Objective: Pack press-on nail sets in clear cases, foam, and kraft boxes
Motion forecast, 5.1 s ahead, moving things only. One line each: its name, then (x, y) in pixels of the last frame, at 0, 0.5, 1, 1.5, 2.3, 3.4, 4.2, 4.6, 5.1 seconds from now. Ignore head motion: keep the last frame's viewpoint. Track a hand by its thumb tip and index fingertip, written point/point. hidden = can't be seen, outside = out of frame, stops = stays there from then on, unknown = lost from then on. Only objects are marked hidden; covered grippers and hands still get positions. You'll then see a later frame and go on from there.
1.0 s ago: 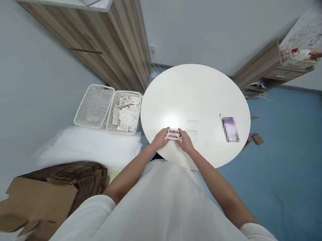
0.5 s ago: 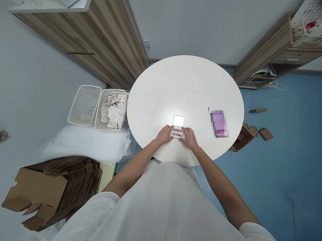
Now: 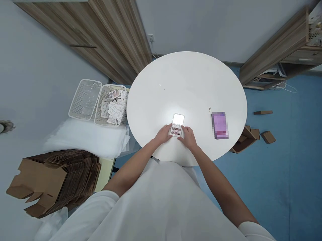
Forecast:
press-on nail card: (176, 131) (173, 134) (159, 142) (152, 146) (156, 145) (147, 134) (137, 109) stops
clear plastic hinged case: (177, 126) (174, 130) (160, 138) (153, 141) (156, 144) (146, 135) (137, 109) stops
left hand: (172, 136)/(173, 125) (169, 135)/(170, 131) (152, 143)/(154, 137) (144, 146)/(148, 141) (149, 147)/(153, 141) (141, 141)/(141, 134) (136, 117)/(132, 108) (136, 118)/(130, 109) (127, 147)/(127, 141)
right hand: (179, 138)/(181, 126) (179, 138)/(180, 130) (164, 146)/(167, 137) (158, 142)/(160, 135) (161, 146)/(165, 137) (149, 139)/(154, 134) (137, 115)/(145, 109) (136, 115)/(144, 109) (130, 136)/(132, 131)

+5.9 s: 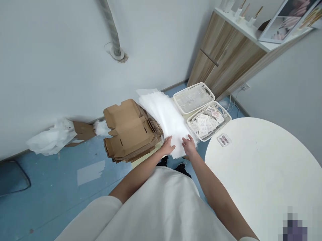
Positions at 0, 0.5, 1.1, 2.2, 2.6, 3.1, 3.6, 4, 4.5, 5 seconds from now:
press-on nail card: (224, 140) (224, 140) (224, 140) (224, 140) (224, 140) (224, 140) (224, 140) (224, 140) (224, 140) (239, 162)
clear plastic hinged case: (224, 140) (224, 140) (224, 140) (224, 140) (224, 140) (224, 140) (224, 140) (224, 140) (224, 140) (239, 162)
white foam sheet: (169, 120) (170, 120) (188, 125) (250, 189) (242, 188) stops
left hand: (175, 146)/(172, 137) (174, 146)/(173, 138) (178, 136)/(172, 131) (238, 178)/(240, 166) (231, 176)/(232, 165) (228, 197)/(235, 190) (225, 194)/(233, 186) (224, 160)/(224, 147) (217, 146)/(218, 136) (226, 164)/(231, 156)
right hand: (183, 138)/(188, 134) (181, 134)/(186, 129) (205, 143)/(204, 140) (265, 213)/(268, 203) (255, 207)/(257, 198) (238, 209)/(242, 201) (240, 209)/(244, 201) (239, 179)/(242, 173) (220, 148)/(225, 143) (233, 172)/(239, 165)

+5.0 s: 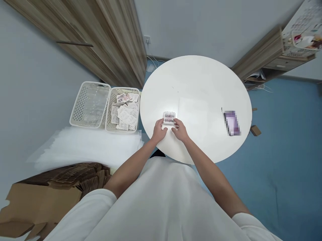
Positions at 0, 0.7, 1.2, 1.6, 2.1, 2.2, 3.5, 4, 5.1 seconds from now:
press-on nail card: (170, 118) (193, 135) (192, 137) (192, 138) (192, 138) (192, 138) (192, 138) hidden hidden
clear plastic hinged case: (170, 118) (193, 135) (192, 137) (192, 138) (192, 138) (192, 138) (192, 138) (192, 137) hidden
left hand: (166, 128)/(165, 118) (186, 144)/(187, 135) (186, 146)/(188, 138) (187, 149)/(187, 140) (180, 153)/(181, 152) (180, 152)/(181, 153) (180, 137)/(183, 136) (188, 147)/(190, 140) (183, 141)/(185, 137)
right hand: (173, 129)/(173, 119) (198, 144)/(195, 136) (197, 146)/(194, 138) (197, 149)/(198, 139) (199, 153)/(197, 151) (199, 152)/(196, 152) (199, 140)/(198, 137) (194, 145)/(193, 140) (196, 141)/(194, 139)

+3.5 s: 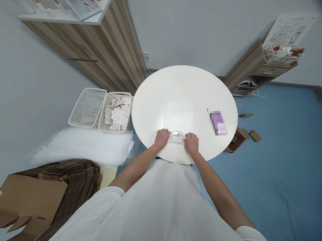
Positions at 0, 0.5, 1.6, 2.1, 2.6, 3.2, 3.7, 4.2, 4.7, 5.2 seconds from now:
white foam sheet: (178, 126) (178, 126) (178, 131) (178, 132) (178, 132) (175, 138) (173, 134) (176, 134) (175, 134) (173, 136)
left hand: (167, 136)/(170, 136) (174, 146)/(177, 139) (169, 139)/(171, 136) (166, 136)/(165, 138) (171, 142)/(173, 134) (172, 152)/(174, 145) (166, 136)/(165, 137) (164, 136)/(165, 128) (172, 146)/(177, 138) (173, 149)/(177, 138)
right hand: (186, 139)/(185, 137) (181, 144)/(180, 139) (181, 139)/(180, 138) (186, 137)/(184, 135) (179, 143)/(179, 139) (179, 153)/(178, 148) (182, 135)/(183, 133) (189, 136)/(193, 132) (184, 137)/(187, 136) (178, 140)/(177, 140)

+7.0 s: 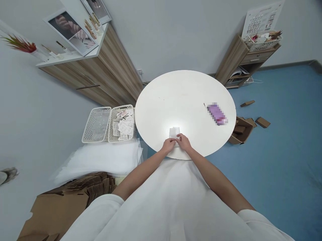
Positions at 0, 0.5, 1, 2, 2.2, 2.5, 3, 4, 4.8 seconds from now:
white foam sheet: (174, 135) (175, 136) (176, 144) (175, 136) (175, 135) (175, 136) (152, 125) (145, 117) (145, 117)
left hand: (173, 142)/(176, 141) (174, 145)/(176, 137) (176, 154)/(176, 142) (172, 139)/(169, 135) (173, 141)/(169, 135) (174, 142)/(169, 135) (152, 132)/(148, 127) (146, 128)/(143, 124) (147, 155)/(145, 151)
right hand: (177, 139)/(177, 137) (178, 146)/(176, 135) (181, 152)/(176, 142) (181, 141)/(181, 137) (181, 140)/(181, 136) (180, 141)/(179, 137) (158, 129)/(157, 126) (150, 126)/(153, 117) (155, 147)/(153, 145)

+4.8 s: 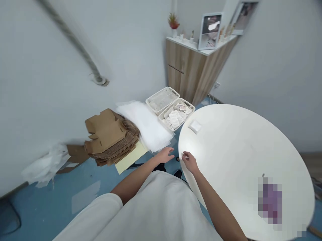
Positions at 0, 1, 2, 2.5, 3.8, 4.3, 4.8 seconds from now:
flat kraft box blank: (105, 132) (105, 130) (97, 129) (103, 125) (223, 166) (224, 166) (221, 164)
left hand: (174, 156)/(174, 151) (112, 146)/(111, 142) (98, 145)/(103, 145) (107, 146)/(99, 137) (198, 159)/(199, 151) (200, 177)/(208, 169) (202, 171)/(211, 163)
right hand: (183, 157)/(182, 153) (126, 127)/(126, 126) (117, 126)/(121, 124) (122, 121)/(126, 113) (240, 196)/(240, 189) (238, 179)/(246, 174) (236, 170)/(233, 165)

